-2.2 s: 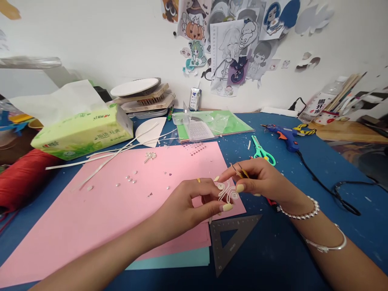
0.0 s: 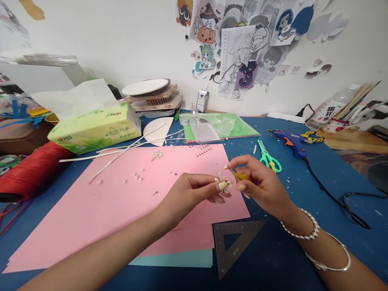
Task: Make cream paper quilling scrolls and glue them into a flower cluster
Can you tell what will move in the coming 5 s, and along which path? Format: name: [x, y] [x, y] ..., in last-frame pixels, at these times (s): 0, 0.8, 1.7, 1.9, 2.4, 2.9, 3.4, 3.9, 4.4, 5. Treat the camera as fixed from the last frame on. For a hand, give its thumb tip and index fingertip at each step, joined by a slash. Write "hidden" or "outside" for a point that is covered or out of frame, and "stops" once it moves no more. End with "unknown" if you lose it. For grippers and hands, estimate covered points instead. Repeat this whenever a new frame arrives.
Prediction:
yellow tweezers: [244, 176] [241, 177] [242, 173] [238, 168] [247, 174] [293, 179] [274, 203] [266, 213] [244, 222] [245, 221]
cream paper quilled scroll cluster: [224, 186] [225, 190] [222, 185] [219, 179] [211, 169] [214, 171] [213, 173] stops
left hand: [226, 186]/[232, 192] [233, 195]/[237, 201] [225, 185]/[228, 189] [221, 180]/[223, 185] [213, 169]/[210, 176] [217, 173]/[214, 180] [218, 173]/[211, 180] [216, 177]/[211, 185] stops
right hand: [231, 185]/[228, 171] [225, 185]/[231, 187] [230, 179]/[229, 185] [237, 167]/[226, 174] [241, 166]/[236, 143] [258, 161]/[249, 163] [236, 182]/[235, 186] [230, 189]/[230, 190] [224, 197]/[219, 192] [224, 195]/[222, 193]

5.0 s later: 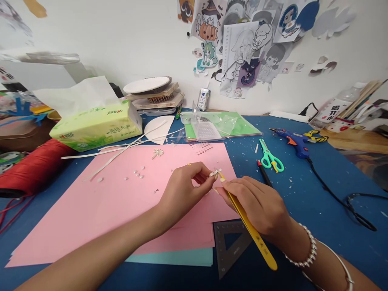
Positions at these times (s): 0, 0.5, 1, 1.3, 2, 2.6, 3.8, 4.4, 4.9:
yellow tweezers: [246, 220] [254, 219] [258, 216] [261, 214] [250, 218] [245, 222] [247, 220] [247, 220] [277, 196]
right hand: [225, 193]/[223, 191] [225, 191]/[225, 183] [227, 189]/[228, 179] [228, 189]/[228, 180] [227, 191]/[224, 178] [225, 192]/[222, 183] [227, 190]/[222, 183] [225, 191]/[222, 181] [240, 177]/[233, 175]

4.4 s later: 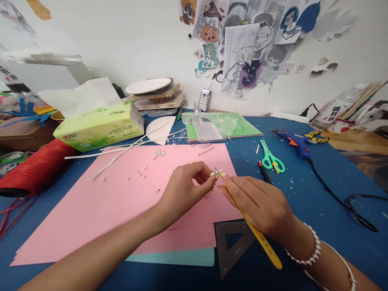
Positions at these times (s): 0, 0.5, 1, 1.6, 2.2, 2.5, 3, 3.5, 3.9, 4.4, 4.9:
yellow tweezers: [249, 221] [278, 197] [282, 193] [278, 191] [276, 198] [279, 193] [257, 221] [251, 219] [243, 227] [233, 225] [231, 226]
left hand: [216, 177]/[213, 185] [216, 170]/[211, 176] [218, 169]/[214, 174] [218, 172]/[215, 175] [219, 176]/[224, 177] [220, 175]/[219, 178] [217, 176]/[218, 182] [217, 174]/[219, 181] [218, 175]/[222, 182] [218, 175]/[220, 185] [217, 176]/[219, 187]
right hand: [227, 192]/[223, 182] [241, 178]/[234, 176] [243, 176]/[238, 176] [242, 176]/[236, 179] [240, 179]/[232, 181] [243, 177]/[238, 181] [229, 190]/[227, 180] [229, 191]/[225, 178] [225, 191]/[223, 184] stops

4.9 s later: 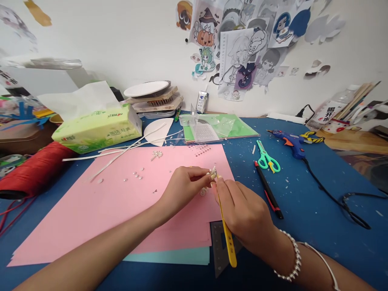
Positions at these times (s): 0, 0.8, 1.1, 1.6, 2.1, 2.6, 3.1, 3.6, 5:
yellow tweezers: [225, 225] [230, 223] [233, 220] [284, 173] [278, 184] [274, 191] [269, 194] [272, 192] [267, 190]
cream paper quilled scroll cluster: [213, 173] [213, 171] [211, 171] [217, 179] [223, 196] [225, 207] [225, 214] [225, 210] [222, 200]
left hand: [212, 176]/[215, 187] [212, 174]/[215, 186] [211, 173]/[216, 180] [219, 182]/[223, 189] [223, 204]/[230, 210] [224, 218]/[230, 222] [223, 227]/[231, 228] [225, 224]/[229, 225] [226, 211]/[228, 215]
right hand: [218, 188]/[216, 183] [218, 185]/[220, 190] [219, 187]/[220, 185] [256, 176]/[246, 171] [259, 201]/[245, 190] [254, 207]/[244, 198] [257, 211]/[243, 202] [255, 212]/[244, 201] [256, 209]/[241, 194]

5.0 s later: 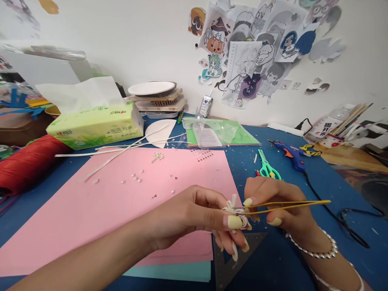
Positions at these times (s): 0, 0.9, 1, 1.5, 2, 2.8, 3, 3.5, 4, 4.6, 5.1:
yellow tweezers: [285, 207] [284, 211] [283, 214] [285, 206] [291, 204] [280, 207] [275, 205] [266, 202] [267, 194] [268, 194] [258, 195]
cream paper quilled scroll cluster: [235, 213] [243, 258] [244, 263] [239, 230] [232, 203] [234, 219] [232, 224] [231, 227] [224, 205] [228, 212] [230, 220]
left hand: [240, 226]/[243, 231] [239, 272]/[258, 275] [238, 275]/[258, 278] [238, 248]/[243, 242] [233, 203]/[234, 203] [235, 205]/[236, 208] [235, 215]/[235, 215] [238, 217]/[236, 217] [230, 196]/[227, 201] [233, 202]/[229, 205] [236, 209]/[232, 210]
right hand: [271, 226]/[256, 209] [271, 229]/[258, 223] [270, 235]/[258, 228] [267, 222]/[254, 216] [262, 214]/[253, 199] [267, 227]/[249, 211] [265, 228]/[249, 212] [262, 218]/[246, 212] [263, 206]/[245, 197] [264, 196]/[250, 204] [257, 191]/[245, 209]

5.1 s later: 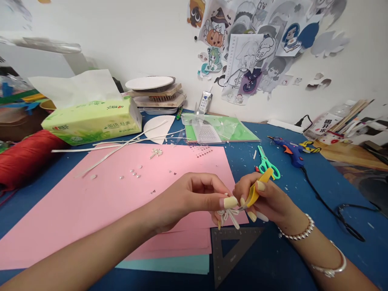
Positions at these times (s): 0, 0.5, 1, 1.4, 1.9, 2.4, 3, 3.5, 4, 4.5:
yellow tweezers: [257, 188] [258, 185] [256, 184] [256, 184] [265, 185] [276, 197] [274, 196] [265, 194] [263, 192] [273, 173]
cream paper quilled scroll cluster: [229, 213] [229, 207] [228, 211] [229, 213] [228, 211] [227, 205] [229, 209] [229, 215] [227, 210] [215, 183]
left hand: [235, 202]/[230, 204] [234, 199]/[225, 205] [233, 202]/[223, 204] [234, 205]/[225, 207] [232, 200]/[224, 203] [232, 193]/[224, 201] [232, 197]/[228, 203] [235, 205]/[229, 208] [233, 200]/[229, 203] [222, 177]/[215, 180]
right hand: [256, 184]/[244, 203] [249, 184]/[241, 197] [247, 180]/[242, 197] [249, 180]/[244, 198] [262, 179]/[253, 198] [277, 219]/[252, 196] [263, 209]/[249, 198] [257, 206]/[244, 202] [258, 205]/[242, 197] [249, 164]/[243, 169]

